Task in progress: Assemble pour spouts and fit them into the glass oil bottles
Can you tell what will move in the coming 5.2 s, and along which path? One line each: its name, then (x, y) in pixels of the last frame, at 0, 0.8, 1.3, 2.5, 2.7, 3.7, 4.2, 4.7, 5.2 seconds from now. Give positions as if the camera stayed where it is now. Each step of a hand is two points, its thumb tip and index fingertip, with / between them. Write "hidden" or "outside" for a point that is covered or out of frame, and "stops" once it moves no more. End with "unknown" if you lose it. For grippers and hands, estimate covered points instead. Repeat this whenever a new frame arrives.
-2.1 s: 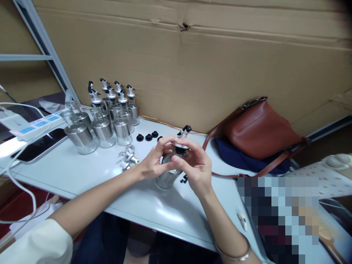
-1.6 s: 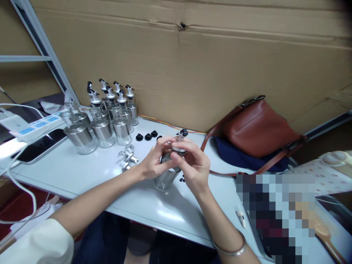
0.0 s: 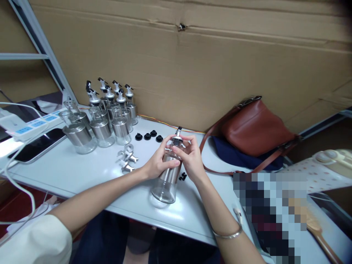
glass oil bottle with steel sleeve: (168, 176) (167, 178) (91, 132) (106, 139) stops
silver pour spout with black lever: (177, 136) (176, 133) (76, 90) (95, 116) stops
silver pour spout body: (127, 168) (127, 168) (127, 168) (127, 168) (127, 169) (173, 168) (167, 171) (164, 169) (164, 166)
left hand: (182, 164)/(178, 137) (179, 165)/(172, 135) (108, 129)/(77, 95) (118, 157)/(121, 149) (123, 169)/(129, 163) (169, 174)/(174, 172) (165, 169)/(171, 172) (170, 164)/(169, 165) (170, 159)/(165, 162)
right hand: (172, 147)/(183, 141) (191, 136)/(187, 134) (197, 135)/(193, 135) (197, 134)/(194, 135) (197, 134)/(193, 135) (177, 147)/(176, 149) (168, 160)/(169, 163) (167, 161)/(169, 164) (187, 174)/(190, 177)

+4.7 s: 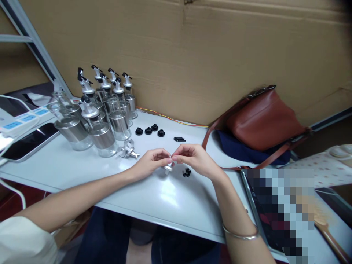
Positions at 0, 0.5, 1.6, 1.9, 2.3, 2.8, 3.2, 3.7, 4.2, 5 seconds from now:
silver pour spout body: (168, 166) (167, 163) (167, 164) (167, 164) (166, 165) (165, 165) (164, 165) (166, 159) (171, 150) (179, 141)
small black spout tip cap: hidden (189, 171) (174, 156) (173, 157) (175, 156) (174, 157) (172, 157) hidden hidden hidden
left hand: (174, 160)/(172, 162) (174, 155)/(168, 159) (173, 156)/(171, 159) (172, 158)/(171, 160) (171, 157)/(171, 160) (171, 158)/(170, 160) (171, 157)/(168, 159) (172, 152)/(169, 154) (160, 138)/(161, 138) (161, 128)/(160, 132)
right hand: (171, 157)/(173, 160) (191, 171)/(195, 174) (172, 158)/(181, 156) (170, 160)/(179, 158) (175, 156)/(173, 155) (173, 158)/(174, 158) (172, 156)/(173, 158) (169, 154)/(171, 153) (174, 145)/(179, 146) (186, 136)/(190, 140)

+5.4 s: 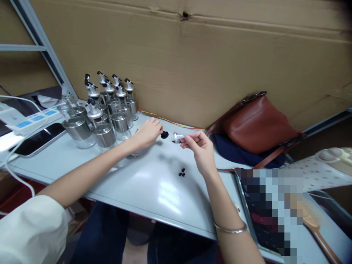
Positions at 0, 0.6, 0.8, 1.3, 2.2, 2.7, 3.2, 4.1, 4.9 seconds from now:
silver pour spout body: (178, 137) (180, 134) (175, 140) (169, 143) (169, 146) (169, 149) (167, 148) (165, 151) (164, 156)
black ribbed stopper: (164, 135) (161, 140) (161, 141) (162, 144) (162, 145) (166, 144) (165, 144) (164, 148) (163, 152)
left hand: (162, 132)/(160, 136) (159, 139)/(156, 143) (160, 140)/(157, 144) (159, 142)/(158, 145) (163, 143)/(159, 146) (163, 145)/(160, 147) (167, 147)/(163, 143) (167, 152)/(162, 148) (164, 157)/(160, 151)
right hand: (185, 136)/(189, 140) (186, 135)/(186, 133) (180, 139)/(180, 139) (172, 144)/(174, 143) (170, 147)/(174, 147) (171, 146)/(167, 146) (166, 147)/(167, 144) (165, 152)/(166, 148) (167, 157)/(168, 154)

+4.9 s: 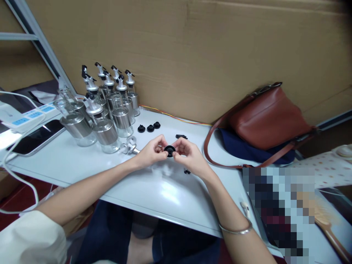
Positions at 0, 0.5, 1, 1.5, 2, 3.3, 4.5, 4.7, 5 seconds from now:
silver pour spout body: (169, 153) (169, 154) (169, 152) (172, 145) (169, 146) (168, 150) (169, 149) (169, 147) (167, 147)
black ribbed stopper: (169, 150) (169, 150) (169, 149) (171, 143) (163, 149) (164, 156) (167, 155) (166, 153) (165, 152)
black spout lever: hidden hidden hidden hidden hidden (185, 149) (172, 141) stops
left hand: (170, 155)/(165, 148) (170, 155)/(164, 148) (170, 155)/(166, 147) (173, 150)/(175, 142) (173, 144)/(170, 141) (175, 147)/(168, 142) (173, 145)/(171, 140) (171, 143)/(169, 138) (170, 141)/(168, 138)
right hand: (172, 155)/(173, 151) (172, 156)/(172, 152) (170, 155)/(173, 150) (172, 150)/(177, 145) (171, 149)/(170, 151) (190, 149)/(185, 150) (175, 144)/(171, 142) (173, 145)/(169, 140) (166, 154)/(166, 141)

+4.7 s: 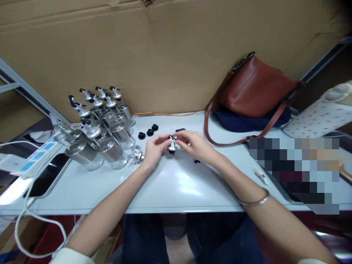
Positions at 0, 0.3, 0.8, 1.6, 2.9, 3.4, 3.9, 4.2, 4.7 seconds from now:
silver pour spout body: (172, 145) (171, 145) (172, 146) (168, 140) (198, 129) (206, 131) (193, 137) (190, 136) (187, 137)
black ribbed stopper: (172, 151) (170, 151) (171, 153) (169, 147) (206, 137) (202, 144) (189, 148) (186, 150) (185, 150)
black spout lever: (173, 137) (171, 138) (172, 140) (167, 133) (193, 122) (213, 117) (200, 122) (196, 126) (192, 125)
glass oil bottle with steel sleeve: (83, 153) (83, 153) (83, 153) (83, 153) (127, 178) (179, 160) (184, 158) (184, 160) (184, 161)
left hand: (173, 140)/(170, 137) (171, 140)/(169, 137) (171, 140)/(169, 140) (167, 136)/(166, 131) (138, 163)/(130, 150) (192, 157)/(184, 137) (198, 159)/(184, 133) (196, 158)/(187, 136) (199, 158)/(185, 135)
right hand: (176, 142)/(171, 138) (172, 153)/(168, 140) (173, 153)/(172, 146) (172, 144)/(166, 143) (195, 133)/(192, 136) (196, 168)/(207, 128) (178, 177)/(194, 131) (179, 169)/(183, 138) (183, 160)/(181, 139)

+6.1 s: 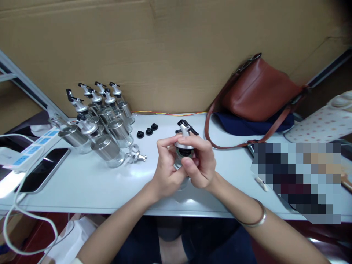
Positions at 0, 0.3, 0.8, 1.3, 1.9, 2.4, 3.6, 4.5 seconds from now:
silver pour spout body: (185, 139) (184, 140) (183, 139) (187, 137) (182, 139) (183, 139) (183, 149) hidden
black spout lever: (188, 126) (187, 126) (184, 127) (191, 127) (185, 125) (185, 126) (187, 139) hidden
left hand: (200, 165)/(182, 142) (203, 166)/(182, 145) (195, 163)/(182, 148) (195, 161)/(184, 142) (198, 163)/(177, 146) (197, 163)/(179, 144) (199, 167)/(181, 152) unknown
right hand: (186, 161)/(179, 144) (183, 159)/(176, 144) (185, 159)/(174, 146) (189, 158)/(180, 144) (178, 156)/(175, 143) (179, 155)/(174, 144) (185, 168)/(174, 156) (183, 147)/(176, 140)

